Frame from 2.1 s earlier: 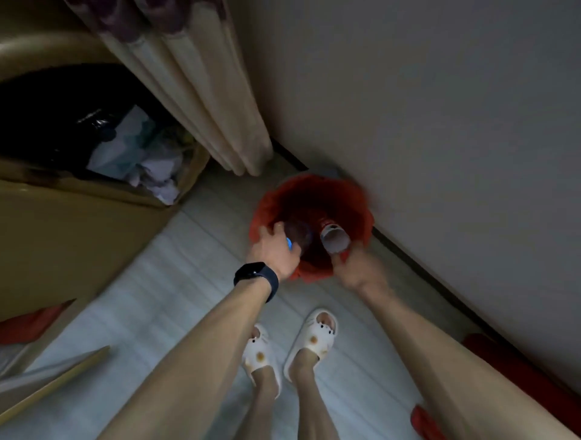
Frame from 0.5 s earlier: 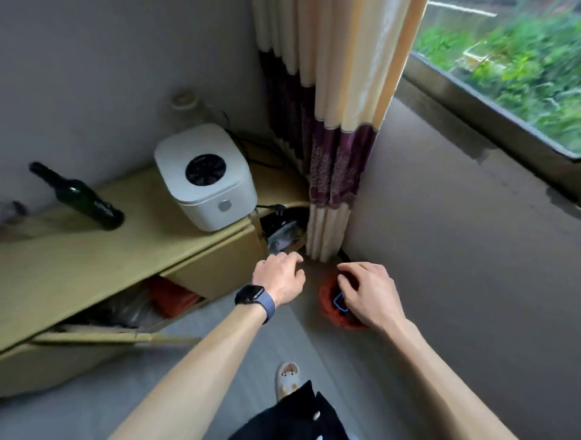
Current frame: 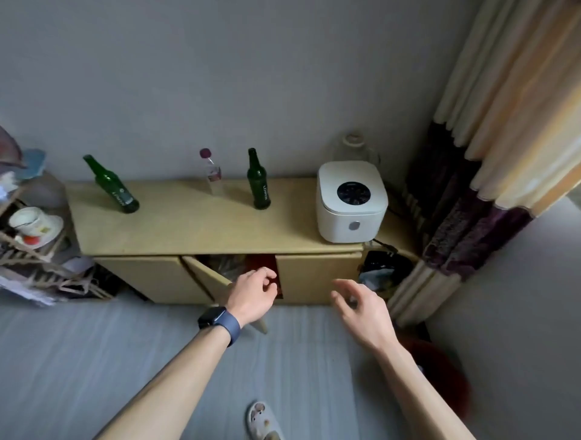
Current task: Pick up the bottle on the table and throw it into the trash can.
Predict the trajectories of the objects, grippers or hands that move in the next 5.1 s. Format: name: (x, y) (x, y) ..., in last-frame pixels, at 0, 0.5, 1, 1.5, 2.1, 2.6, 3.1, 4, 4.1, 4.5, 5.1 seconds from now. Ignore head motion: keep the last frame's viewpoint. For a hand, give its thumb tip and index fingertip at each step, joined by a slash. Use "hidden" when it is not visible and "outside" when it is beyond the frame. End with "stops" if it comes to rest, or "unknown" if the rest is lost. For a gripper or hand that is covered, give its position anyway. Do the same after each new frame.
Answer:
small clear bottle with purple cap: (212, 173) (212, 173) (212, 173) (212, 173) (215, 171) (236, 176) (308, 260) (436, 328) (445, 334) (439, 362) (436, 357)
green glass beer bottle: (259, 182) (259, 182) (259, 182) (259, 182) (253, 180) (259, 192) (313, 312) (473, 401) (475, 396) (456, 388) (435, 368)
left hand: (272, 284)/(275, 277) (155, 229)/(161, 224) (146, 179)/(151, 177) (183, 149)/(179, 139) (208, 157)/(214, 151) (228, 156)/(232, 150) (309, 242)/(322, 234) (447, 320)/(453, 314) (453, 329)/(458, 322) (445, 362)/(450, 357) (417, 358)/(420, 356)
right hand: (333, 293)/(332, 283) (210, 225)/(213, 217) (201, 178)/(214, 168) (230, 150)/(255, 138) (243, 150)/(251, 154) (255, 165)/(262, 178) (318, 290)/(321, 310) (486, 404)/(493, 413) (483, 398)/(491, 405) (460, 385)/(468, 388) (436, 368)/(442, 371)

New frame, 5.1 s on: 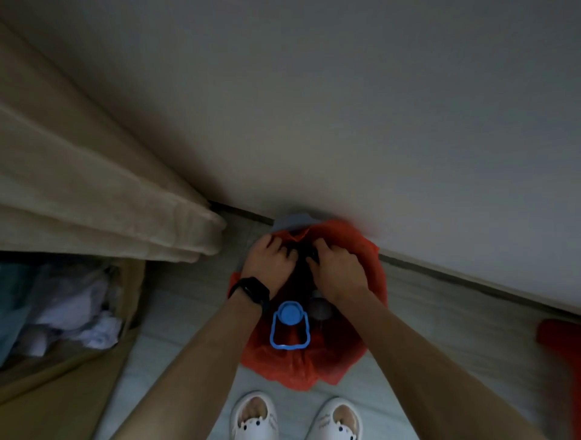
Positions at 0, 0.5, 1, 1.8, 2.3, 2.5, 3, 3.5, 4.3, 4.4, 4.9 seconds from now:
small clear bottle with purple cap: (291, 281) (279, 277) stops
left hand: (279, 274)/(279, 267) (244, 287)/(249, 266) unknown
right hand: (308, 256)/(315, 244) (342, 309)/(348, 287) unknown

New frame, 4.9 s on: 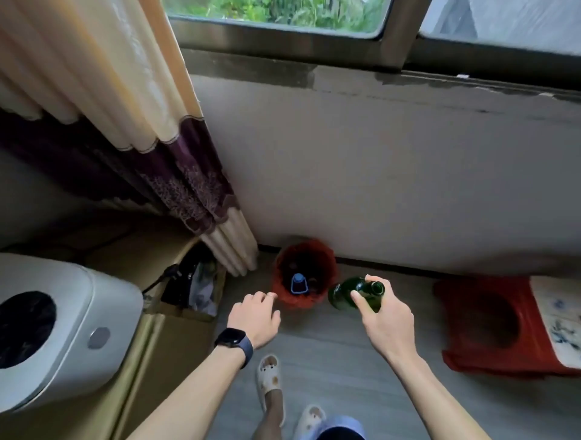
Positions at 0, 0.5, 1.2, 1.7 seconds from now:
green glass beer bottle: (353, 293) (326, 261) (315, 263) (315, 269)
left hand: (279, 311)/(275, 293) (283, 285)/(279, 272) (280, 289)/(277, 268) (280, 289)/(275, 268)
right hand: (356, 292)/(366, 278) (324, 256)/(329, 251) (310, 262)/(314, 255) (309, 267)/(315, 261)

